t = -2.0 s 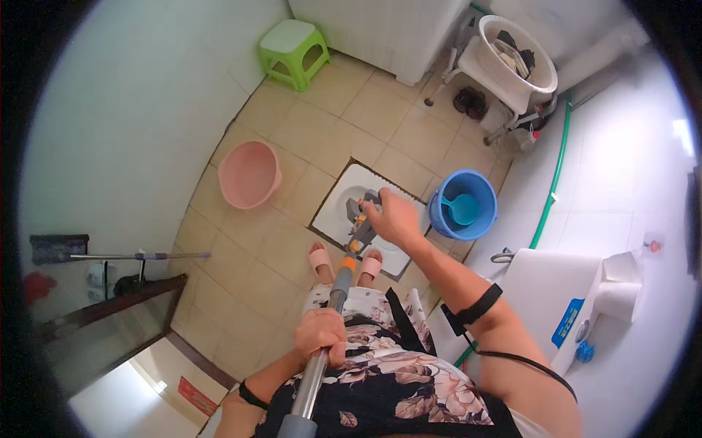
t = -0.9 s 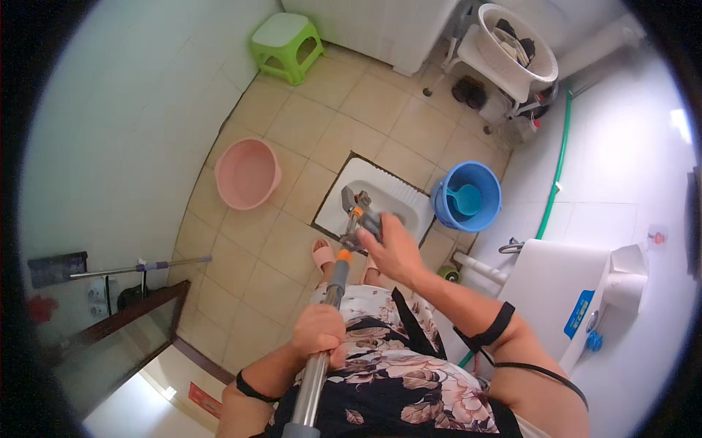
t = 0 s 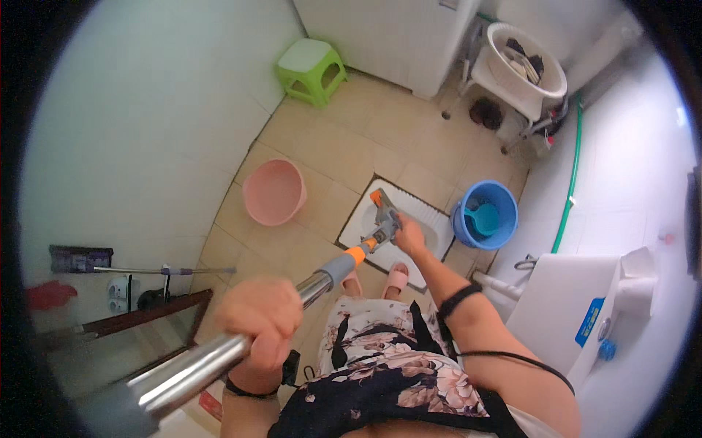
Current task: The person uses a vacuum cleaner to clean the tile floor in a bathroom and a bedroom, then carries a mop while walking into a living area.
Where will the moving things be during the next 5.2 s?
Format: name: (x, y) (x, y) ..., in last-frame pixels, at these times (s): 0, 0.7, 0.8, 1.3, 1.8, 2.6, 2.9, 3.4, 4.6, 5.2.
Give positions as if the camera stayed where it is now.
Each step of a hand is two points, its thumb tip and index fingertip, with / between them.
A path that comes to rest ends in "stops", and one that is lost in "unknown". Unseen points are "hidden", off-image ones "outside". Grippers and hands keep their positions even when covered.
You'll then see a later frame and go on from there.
gray and orange sponge mop: (321, 281) (225, 285) (228, 280) (209, 274) (151, 341) (128, 378) (128, 386) (122, 394) (107, 381) (92, 345)
left hand: (282, 329)/(271, 336) (217, 291)/(217, 299) (221, 290)/(221, 300) (189, 312)/(200, 322) (137, 367)/(146, 373) (113, 388)/(118, 389) (116, 395)/(121, 397) (115, 405)/(117, 405) (98, 388)/(97, 385) (91, 364)/(90, 359)
right hand: (393, 228)/(395, 215) (314, 279)/(315, 269) (315, 276)/(315, 265) (301, 285)/(305, 276) (211, 332)/(215, 329) (163, 368)/(164, 361) (160, 375)/(158, 370) (148, 388)/(146, 385) (127, 385)/(127, 381) (118, 362)/(118, 361)

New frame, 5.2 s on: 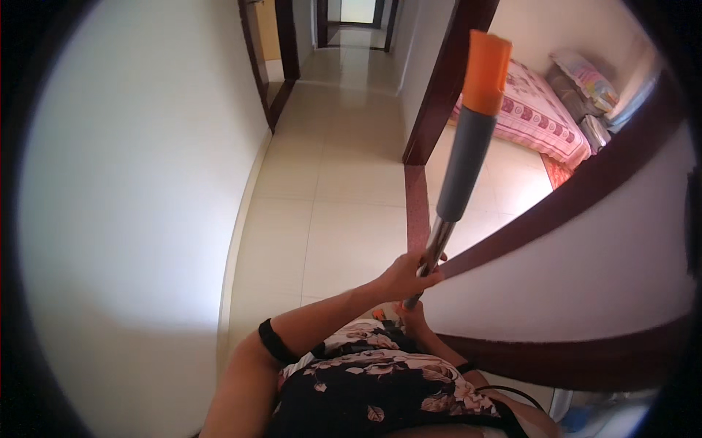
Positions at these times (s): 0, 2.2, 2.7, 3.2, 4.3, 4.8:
gray and orange sponge mop: (441, 235) (556, 209) (575, 193) (545, 131) (548, 143) (553, 153)
right hand: (395, 306)/(401, 309) (526, 192)/(527, 196) (546, 181)/(547, 183) (538, 156)/(540, 155) (543, 168)/(542, 169) (548, 177)/(547, 176)

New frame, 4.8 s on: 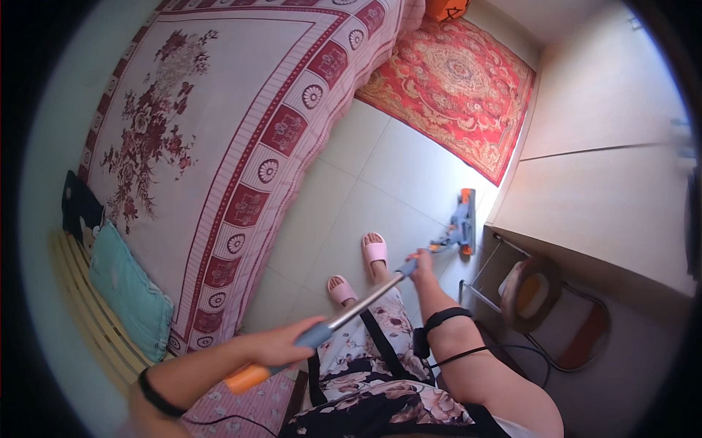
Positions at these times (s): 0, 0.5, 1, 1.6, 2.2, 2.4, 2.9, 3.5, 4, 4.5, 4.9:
gray and orange sponge mop: (389, 285) (322, 280) (388, 237) (295, 240) (322, 215) (299, 220) (333, 211) (322, 340) (327, 243) (306, 361) (331, 260)
left hand: (309, 360)/(320, 324) (224, 429)/(228, 380) (265, 299)/(265, 270) (160, 378)/(146, 335) (208, 306)/(201, 280) (212, 350)/(200, 327) (310, 348)/(296, 334) outside (311, 364)/(300, 353) outside (303, 374)/(293, 365)
right hand: (416, 249)/(414, 252) (334, 248)/(335, 251) (409, 222)/(409, 225) (313, 217)/(314, 219) (350, 194)/(350, 198) (318, 197)/(322, 200) (337, 189)/(346, 187) (315, 312)/(329, 303) (333, 216)/(346, 208) (300, 342)/(317, 327) (337, 236)/(349, 233)

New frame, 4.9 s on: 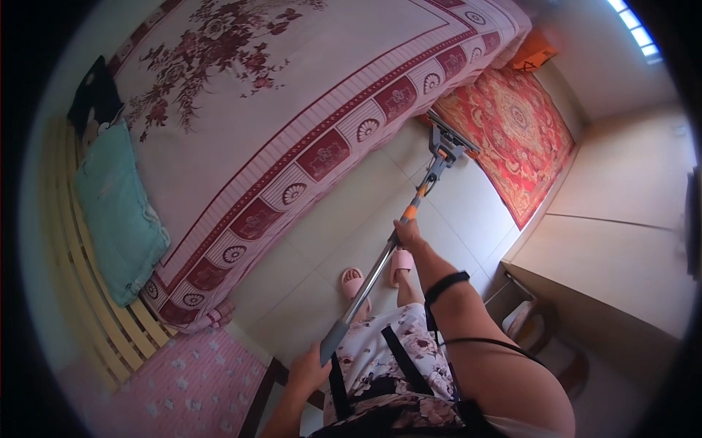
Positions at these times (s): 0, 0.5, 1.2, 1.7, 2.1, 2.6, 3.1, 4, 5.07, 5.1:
gray and orange sponge mop: (389, 246) (332, 353) (399, 308) (413, 326) (420, 308) (345, 381) (430, 316) (421, 333) (416, 323) (410, 323)
left hand: (326, 366)/(315, 354) outside (342, 433)/(330, 416) outside/(346, 434) (386, 362)/(382, 355) (316, 428)/(312, 421) (396, 358)/(395, 353) (380, 369)/(379, 366) (376, 360)/(377, 354) (368, 363)/(369, 358)
right hand: (391, 226)/(401, 227) (327, 343)/(340, 338) (398, 290)/(403, 294) (411, 307)/(414, 311) (424, 280)/(425, 286) (351, 361)/(351, 364) (438, 290)/(447, 290) (430, 306)/(432, 310) (427, 296)/(427, 301) (421, 297)/(422, 303)

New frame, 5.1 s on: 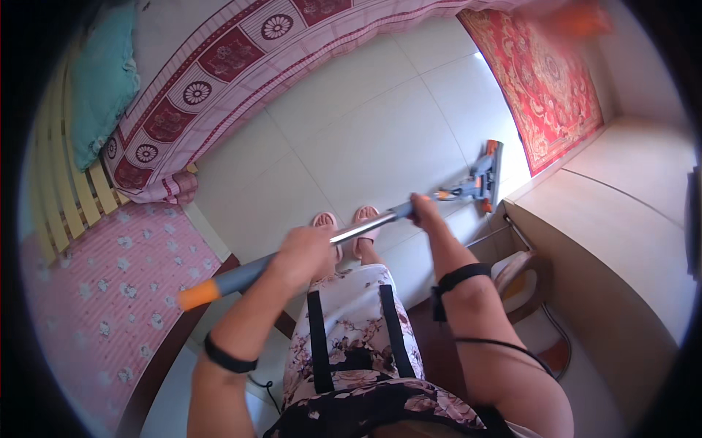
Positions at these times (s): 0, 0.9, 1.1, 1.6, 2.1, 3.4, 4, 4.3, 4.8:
gray and orange sponge mop: (386, 217) (374, 277) (397, 250) (391, 253) (385, 249) (315, 281) (299, 282) (270, 322) (303, 173)
left hand: (317, 250)/(320, 243) (300, 348)/(299, 339) (334, 311)/(331, 303) (331, 314)/(326, 308) (330, 306)/(325, 295) (268, 369)/(261, 358) (272, 358)/(263, 349) (250, 397)/(243, 391) (270, 236)/(262, 228)
right hand: (407, 195)/(406, 203) (422, 217)/(420, 224) (440, 197)/(437, 204) (427, 205)/(426, 211) (427, 200)/(425, 206) (327, 240)/(343, 231) (306, 251)/(319, 245) (272, 301)/(287, 292) (328, 128)/(328, 135)

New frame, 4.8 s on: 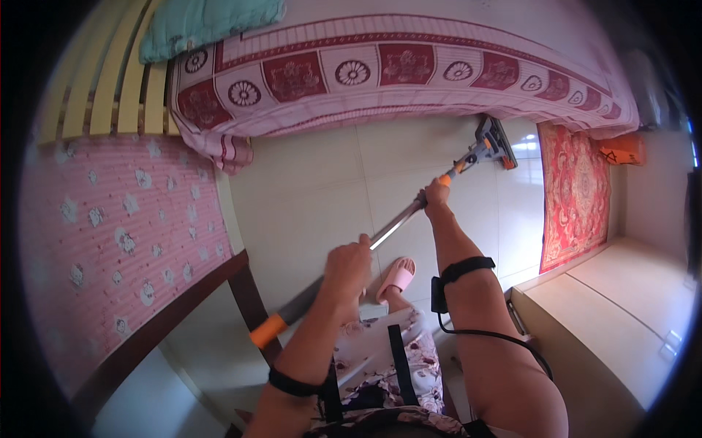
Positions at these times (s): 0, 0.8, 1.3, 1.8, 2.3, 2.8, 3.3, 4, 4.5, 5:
gray and orange sponge mop: (408, 212) (287, 321) (373, 271) (276, 356) (383, 340) (254, 368) (297, 347) (217, 379) (306, 317) (240, 375)
left hand: (366, 263)/(358, 251) (255, 407)/(246, 400) (324, 333)/(318, 323) outside/(240, 437) (331, 399)/(326, 390) (219, 428)/(212, 420) (247, 403)/(245, 399) (197, 437)/(186, 427) (253, 375)/(252, 365) (213, 433)/(207, 425)
right hand: (432, 179)/(429, 185) (297, 286)/(303, 287) (394, 232)/(395, 238) (280, 326)/(288, 324) (397, 301)/(398, 303) (265, 334)/(274, 335) (323, 301)/(331, 307) (225, 351)/(235, 352) (328, 277)/(335, 282) (248, 354)/(257, 354)

